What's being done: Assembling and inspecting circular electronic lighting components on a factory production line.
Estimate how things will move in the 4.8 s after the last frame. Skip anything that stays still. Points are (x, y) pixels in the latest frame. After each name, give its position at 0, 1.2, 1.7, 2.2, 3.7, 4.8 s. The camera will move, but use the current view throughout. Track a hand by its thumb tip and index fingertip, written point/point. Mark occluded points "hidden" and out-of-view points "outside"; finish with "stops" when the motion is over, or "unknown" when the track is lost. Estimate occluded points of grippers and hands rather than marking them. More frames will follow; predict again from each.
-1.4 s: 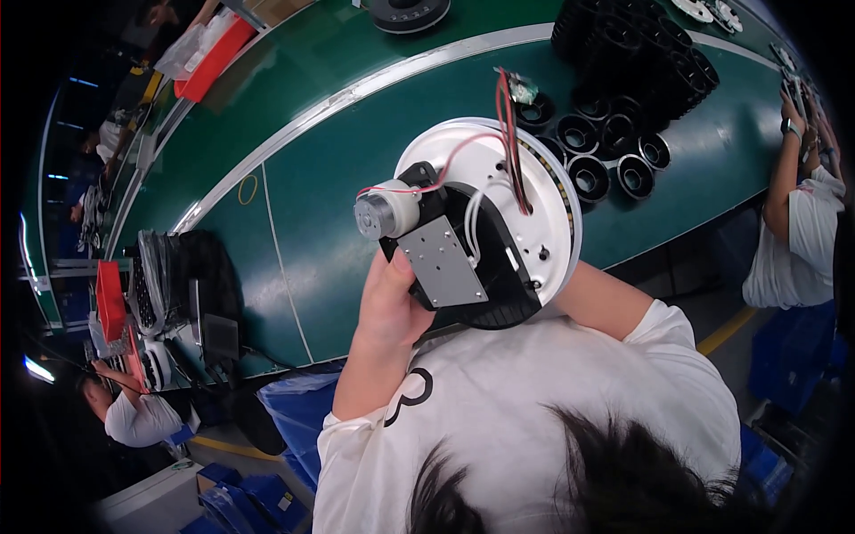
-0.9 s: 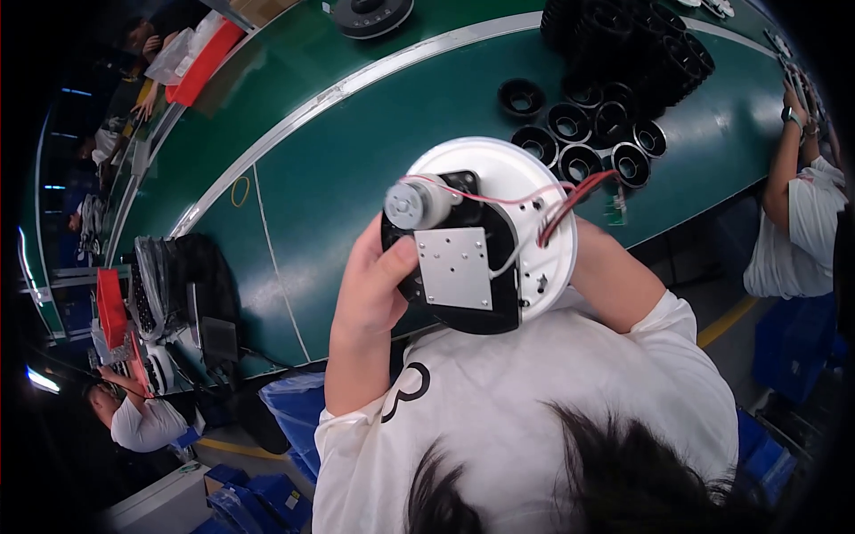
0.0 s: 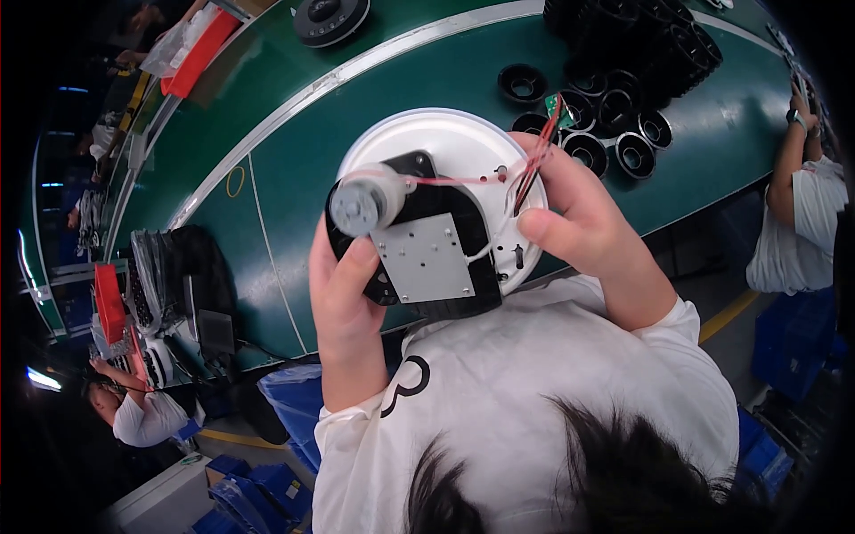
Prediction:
round black lamp assembly with motor: (438, 214) (460, 280) (264, 209) (362, 209) (302, 32) (234, 100)
left hand: (368, 247)/(367, 182) (433, 338)/(436, 393) (266, 275)/(233, 295) (345, 267)/(381, 314) (313, 56)/(300, 30) (315, 26)/(298, 18)
right hand: (524, 212)/(493, 148) (543, 253)/(558, 246) (700, 494)/(667, 509) (768, 457)/(767, 466) (796, 372)/(802, 384) unknown

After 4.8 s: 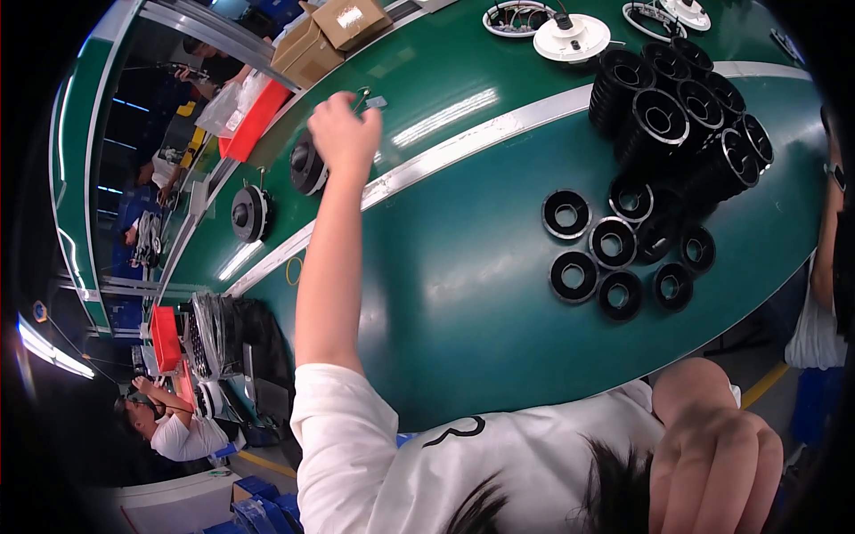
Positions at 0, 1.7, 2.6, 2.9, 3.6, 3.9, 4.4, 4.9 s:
round LED housing with white rim: (518, 19) (304, 176) (303, 325) (323, 345) (330, 355) (360, 318) (337, 334) (367, 306)
white disc with motor and lens: (572, 37) (408, 246) (434, 379) (429, 406) (443, 407) (455, 376) (469, 361) (481, 333)
black plastic ring: (565, 214) (565, 214) (565, 214) (565, 214) (565, 214) (565, 214) (565, 214) (508, 160)
left hand: (365, 110)/(348, 100) (287, 165)/(309, 138) (336, 331)/(290, 289) (349, 359)/(293, 329) (347, 393)/(310, 341) (386, 377)/(360, 334) (377, 353)/(352, 314) (406, 358)/(372, 314)

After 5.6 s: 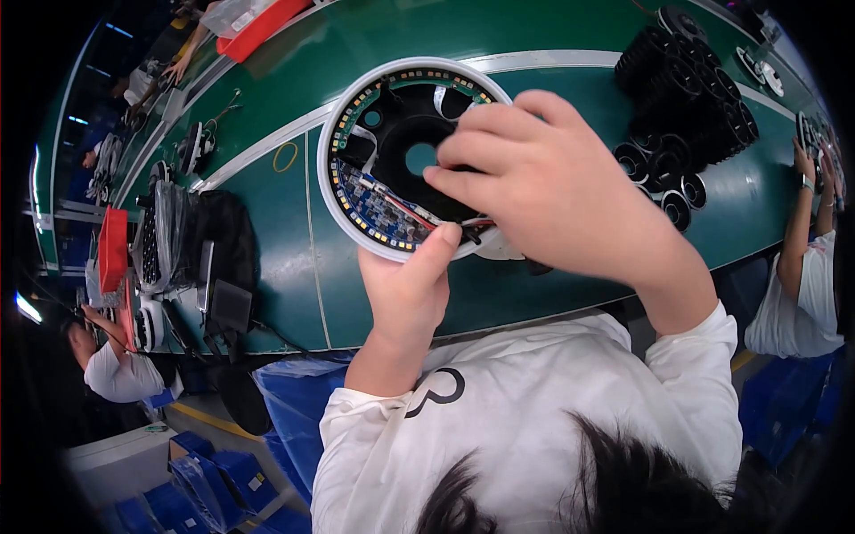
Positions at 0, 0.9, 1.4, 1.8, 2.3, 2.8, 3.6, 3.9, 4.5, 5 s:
round LED housing with white rim: (418, 159) (453, 158) (485, 166) (505, 186) (499, 180) (515, 190) (513, 187) (520, 191) (533, 210) (553, 235)
white disc with motor and lens: (502, 246) (562, 147) (627, 160) (530, 190) (556, 197) (561, 203) (559, 199) (565, 201) (513, 207) (541, 237)
black plastic ring: (419, 160) (465, 155) (491, 166) hidden hidden hidden hidden hidden hidden hidden
left hand: (457, 232)/(411, 159) (486, 249)/(421, 172) (508, 224)/(484, 174) (528, 241)/(503, 196) (537, 251)/(497, 201) (552, 287)/(506, 209) (544, 297)/(500, 195) (546, 306)/(504, 197) (439, 209)/(493, 183) (467, 230)/(504, 208)
right hand: (492, 195)/(466, 181) (544, 198)/(502, 196) (633, 210)/(612, 155) (560, 215)/(596, 180) (594, 225)/(611, 150) (603, 234)/(607, 134) (589, 211)/(604, 129) (602, 218)/(611, 141) (595, 222)/(556, 167) (543, 224)/(517, 188)

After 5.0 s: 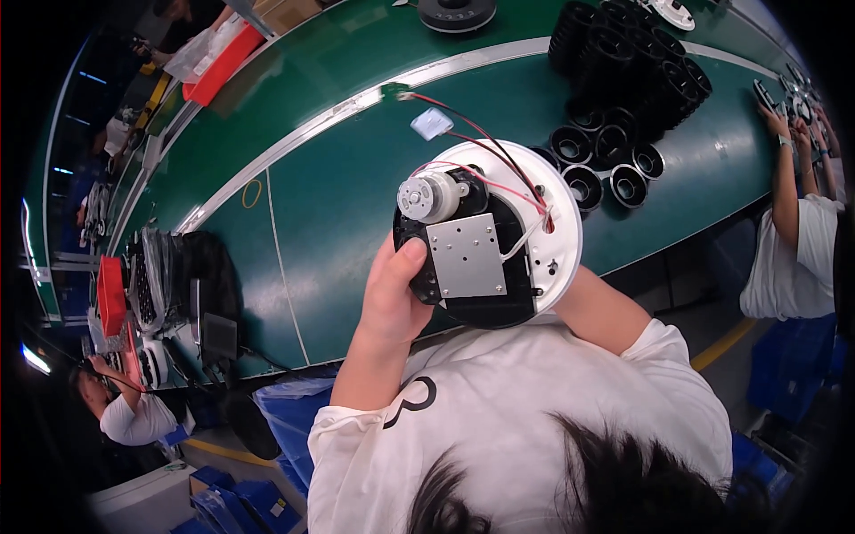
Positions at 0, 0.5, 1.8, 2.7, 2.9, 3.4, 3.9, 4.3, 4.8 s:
round LED housing with white rim: (494, 230) (475, 234) (268, 97) (202, 161) stops
white disc with motor and lens: (486, 234) (465, 238) (291, 92) (216, 161) stops
round LED housing with white rim: hidden hidden outside outside outside outside (252, 45) (335, 98) (282, 144)
white disc with motor and lens: hidden hidden outside outside outside outside (380, 235) (398, 296) (409, 283)
left hand: (403, 239)/(443, 212) (374, 250)/(414, 213) (294, 116)/(247, 102) (425, 41)/(411, 31) (524, 18)/(494, 17) outside (206, 42)/(202, 22) (220, 168)/(264, 77) (375, 187)/(337, 158)
right hand: (488, 221)/(461, 189) (542, 236)/(509, 171) (486, 253)/(464, 229) (531, 293)/(507, 284) (521, 299)/(499, 282) (516, 282)/(498, 274) (475, 162)/(451, 118) (434, 141)/(414, 139) (431, 192)/(414, 146)

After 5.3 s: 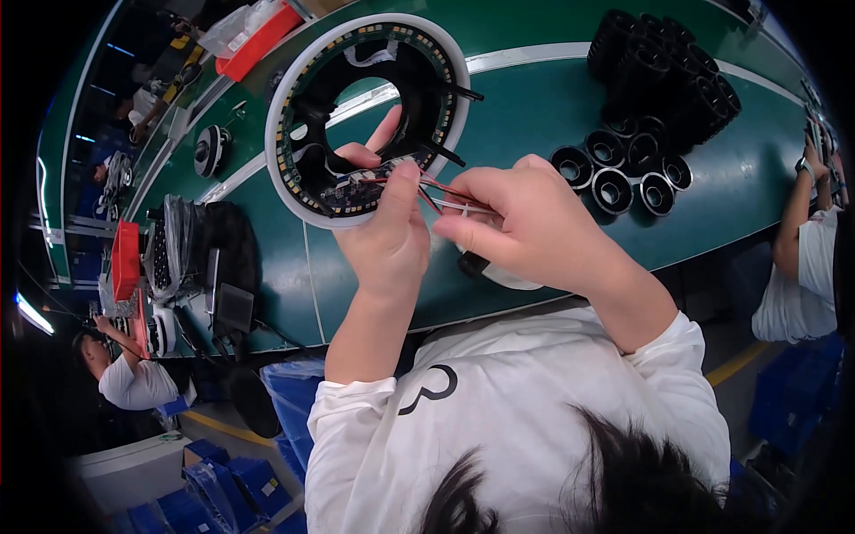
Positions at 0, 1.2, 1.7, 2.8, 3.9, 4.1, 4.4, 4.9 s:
round LED housing with white rim: (367, 120) (399, 152) (444, 135) (391, 152) (505, 91) (521, 107) (526, 110) (500, 166)
white disc with motor and lens: (505, 264) (500, 238) (526, 202) (459, 234) (541, 176) (559, 151) (595, 136) (544, 142)
black plastic ring: (611, 191) (611, 191) (608, 184) (401, 156) (408, 114) (395, 142) (393, 145) (477, 174)
left hand: (413, 166)/(368, 152) (439, 200)/(391, 151) (380, 201)/(349, 167) (445, 224)/(393, 164) (443, 199)/(400, 159) (442, 212)/(387, 169) (432, 211)/(397, 182) (504, 233)/(475, 191)
right hand: (453, 230)/(465, 214) (489, 188)/(479, 187) (593, 179)/(597, 167) (462, 191)/(463, 193) (500, 207)/(459, 216) (509, 190)/(474, 185) (558, 182)/(544, 163) (594, 177)/(599, 193)

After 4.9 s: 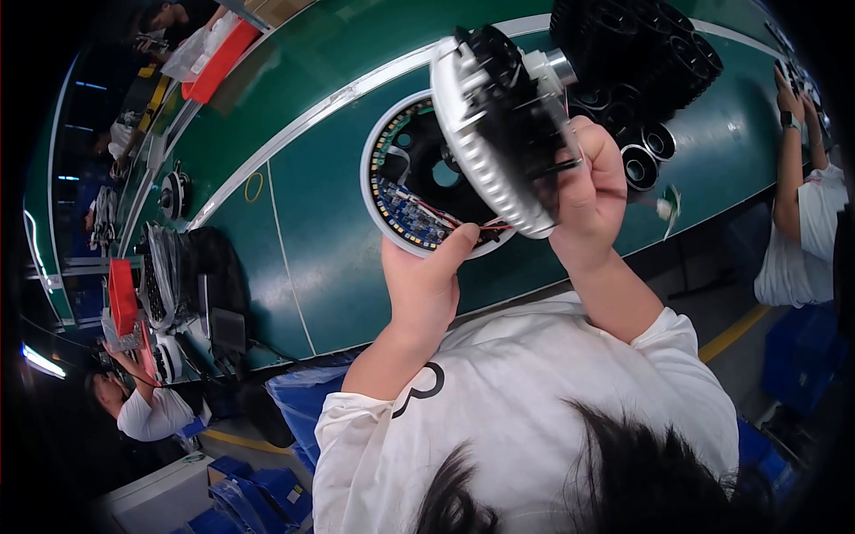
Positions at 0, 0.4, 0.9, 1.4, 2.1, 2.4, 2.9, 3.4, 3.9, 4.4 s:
round LED housing with white rim: (441, 174) (441, 181) (446, 182) (459, 177) (456, 178) (447, 178) (452, 178) (456, 176) (465, 183) (478, 176)
white disc with motor and lens: (501, 131) (470, 166) (463, 171) (538, 168) (508, 179) (499, 175) (516, 174) (532, 177) (486, 172) (478, 170)
left hand: (475, 231)/(440, 189) (481, 234)/(450, 186) (479, 230)/(455, 188) (496, 236)/(446, 187) (511, 242)/(435, 182) (507, 241)/(430, 183) (514, 239)/(431, 179) (513, 242)/(416, 182) (479, 227)/(446, 177) (485, 232)/(459, 185)
right hand: (562, 164)/(570, 179) (528, 180)/(563, 190) (523, 189)/(533, 134) (576, 210)/(579, 104) (548, 207)/(571, 94) (532, 199)/(553, 101) (552, 204)/(571, 92) (563, 205)/(578, 91) (525, 237)/(566, 86) (552, 213)/(549, 188)

